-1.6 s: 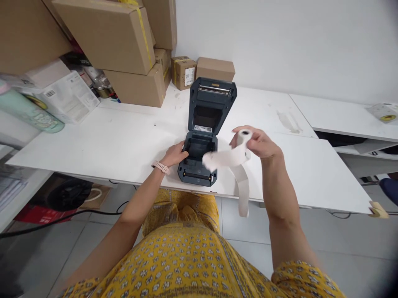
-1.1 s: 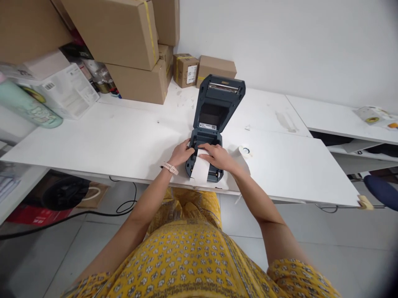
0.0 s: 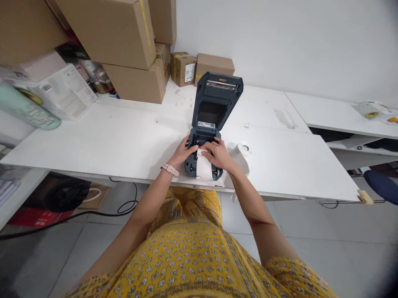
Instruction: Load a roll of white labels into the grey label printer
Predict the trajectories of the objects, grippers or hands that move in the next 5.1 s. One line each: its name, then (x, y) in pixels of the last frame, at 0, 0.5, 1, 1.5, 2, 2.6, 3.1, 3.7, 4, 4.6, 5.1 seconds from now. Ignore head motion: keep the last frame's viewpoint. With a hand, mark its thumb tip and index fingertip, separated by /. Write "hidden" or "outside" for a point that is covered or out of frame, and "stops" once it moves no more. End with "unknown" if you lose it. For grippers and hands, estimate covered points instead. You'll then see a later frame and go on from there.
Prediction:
grey label printer: (206, 139) (206, 139) (206, 139) (207, 138) (207, 138) (207, 138) (207, 140) (206, 152) (207, 151) (206, 151) (207, 148)
left hand: (199, 146)/(194, 135) (199, 146)/(193, 135) (199, 146)/(193, 134) (214, 185)/(214, 159) (209, 181)/(212, 161) (201, 176)/(211, 164) (207, 203)/(213, 191) (198, 160)/(192, 148) (191, 168)/(186, 161) (211, 180)/(204, 192) (181, 167)/(184, 166)
right hand: (204, 152)/(200, 151) (210, 150)/(198, 150) (210, 150)/(197, 150) (211, 151)/(198, 150) (210, 151)/(198, 150) (209, 150)/(201, 148) (251, 66)/(227, 75) (215, 161)/(226, 148) (216, 161)/(226, 149) (216, 161)/(225, 149) (205, 163)/(204, 158)

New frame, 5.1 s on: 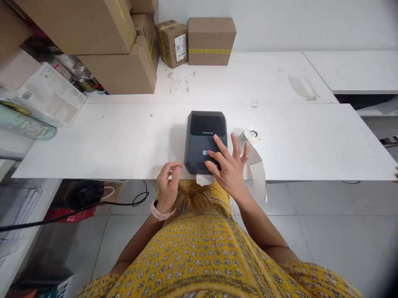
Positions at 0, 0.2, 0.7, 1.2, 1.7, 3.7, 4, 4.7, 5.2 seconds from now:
grey label printer: (206, 143) (206, 143) (205, 134) (207, 131) (206, 130) (205, 128) (206, 125) stops
small white label roll: (205, 148) (205, 148) (205, 148) (205, 148) (207, 146) hidden hidden (231, 130) (231, 130)
large white label roll: (251, 138) (251, 138) (251, 138) (251, 138) (251, 138) (225, 131) (203, 135) stops
left hand: (178, 168)/(182, 166) (188, 165)/(184, 148) (189, 133)/(185, 124) (193, 143)/(189, 127) (189, 143)/(185, 122) (188, 143)/(190, 126) stops
right hand: (205, 161)/(203, 155) (209, 167)/(207, 155) (238, 99)/(252, 66) (215, 102)/(209, 100) (202, 148)/(197, 144) (225, 146)/(216, 125) (205, 147)/(201, 130) (196, 182)/(194, 162) (196, 183)/(195, 164)

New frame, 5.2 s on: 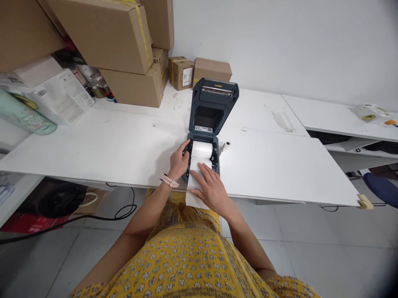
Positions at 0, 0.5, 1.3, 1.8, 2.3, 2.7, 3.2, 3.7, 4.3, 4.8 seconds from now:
grey label printer: (205, 138) (204, 139) (204, 142) (206, 146) (208, 147) (205, 155) stops
left hand: (187, 152)/(190, 140) (194, 158)/(190, 144) (194, 173)/(179, 151) (220, 194)/(218, 160) (221, 200)/(218, 167) (199, 207)/(205, 206) (194, 168)/(189, 158) (183, 183)/(178, 178) (198, 194)/(195, 199) (191, 177)/(182, 157)
right hand: (190, 190)/(191, 172) (190, 192)/(190, 173) (246, 100)/(227, 91) (241, 129)/(224, 118) (239, 131)/(224, 121) (220, 173)/(208, 164) (213, 175)/(225, 162) (212, 173)/(225, 159) (212, 174)/(209, 162) (200, 168)/(202, 168)

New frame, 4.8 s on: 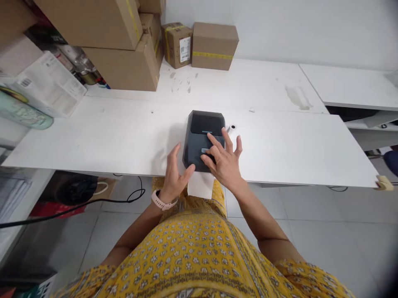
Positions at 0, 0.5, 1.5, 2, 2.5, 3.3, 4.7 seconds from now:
grey label printer: (205, 142) (206, 142) (207, 123) (205, 126) stops
small white label roll: (231, 129) (231, 129) (231, 129) (231, 129) (231, 129) (254, 122) (201, 148)
large white label roll: hidden hidden (203, 136) (232, 134) (250, 143) stops
left hand: (194, 167)/(182, 145) (186, 162)/(182, 142) (189, 141)/(190, 133) (188, 142)/(190, 133) (189, 141)/(191, 131) (189, 141)/(190, 131) (198, 140)/(194, 129)
right hand: (202, 157)/(205, 156) (226, 165)/(226, 144) (199, 144)/(195, 126) (233, 147)/(223, 112) (255, 142)/(254, 126) (259, 120)/(234, 120) (203, 144)/(198, 144)

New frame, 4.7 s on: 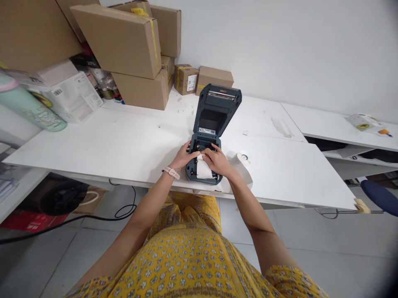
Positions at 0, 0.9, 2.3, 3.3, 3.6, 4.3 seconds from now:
left hand: (201, 152)/(197, 143) (204, 143)/(211, 149) (198, 148)/(212, 153) (198, 147)/(211, 154) (198, 148)/(211, 154) (206, 196)/(212, 188)
right hand: (204, 156)/(200, 156) (205, 161)/(200, 154) (201, 175)/(195, 167) (194, 187)/(194, 170) (196, 186)/(194, 170) (251, 98)/(254, 81)

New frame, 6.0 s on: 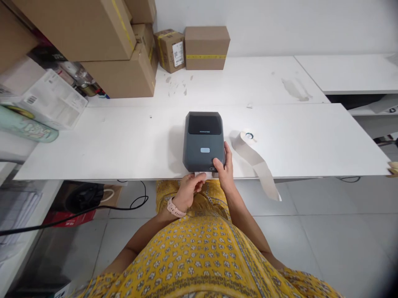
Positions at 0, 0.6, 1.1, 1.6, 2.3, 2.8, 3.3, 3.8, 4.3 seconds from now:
grey label printer: (204, 143) (203, 142) (204, 141) (203, 130) stops
small white label roll: (203, 146) (203, 146) (203, 146) (203, 146) (203, 145) (306, 118) (265, 137) hidden hidden
left hand: (208, 173)/(204, 179) (193, 175)/(197, 186) (176, 155)/(180, 146) (191, 142)/(185, 131) (188, 141)/(190, 134) (187, 140)/(188, 131) stops
right hand: (214, 158)/(226, 142) (207, 160)/(204, 153) (226, 161)/(228, 138) (232, 65)/(243, 32) (198, 142)/(197, 143) (306, 101)/(290, 91) (264, 140)/(266, 126) (255, 145)/(244, 126) (251, 141)/(252, 124)

